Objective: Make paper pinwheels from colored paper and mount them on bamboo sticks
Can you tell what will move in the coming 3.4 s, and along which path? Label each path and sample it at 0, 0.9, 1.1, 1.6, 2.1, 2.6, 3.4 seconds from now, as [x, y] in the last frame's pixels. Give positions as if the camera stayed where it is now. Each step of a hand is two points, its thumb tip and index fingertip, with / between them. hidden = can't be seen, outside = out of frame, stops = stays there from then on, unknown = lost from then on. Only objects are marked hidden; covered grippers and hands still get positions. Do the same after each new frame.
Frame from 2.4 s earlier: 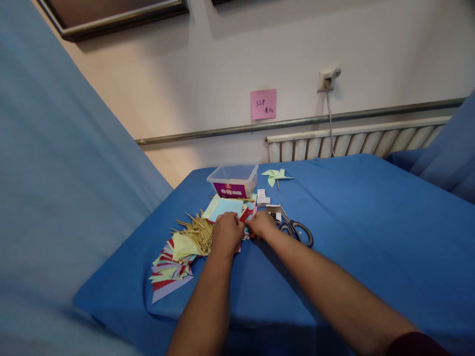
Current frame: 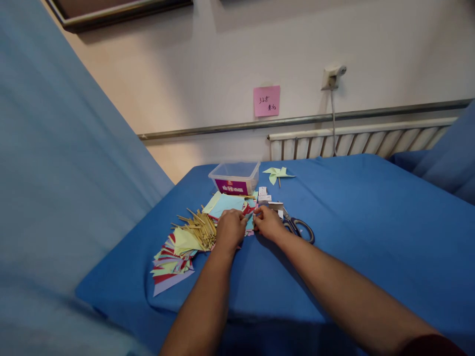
right hand: [256, 218]/[254, 215] [255, 220]/[252, 219] [254, 220]/[251, 220] [255, 219]/[251, 218] [255, 220]/[250, 219] [257, 220]/[252, 219] [253, 222]/[252, 226]

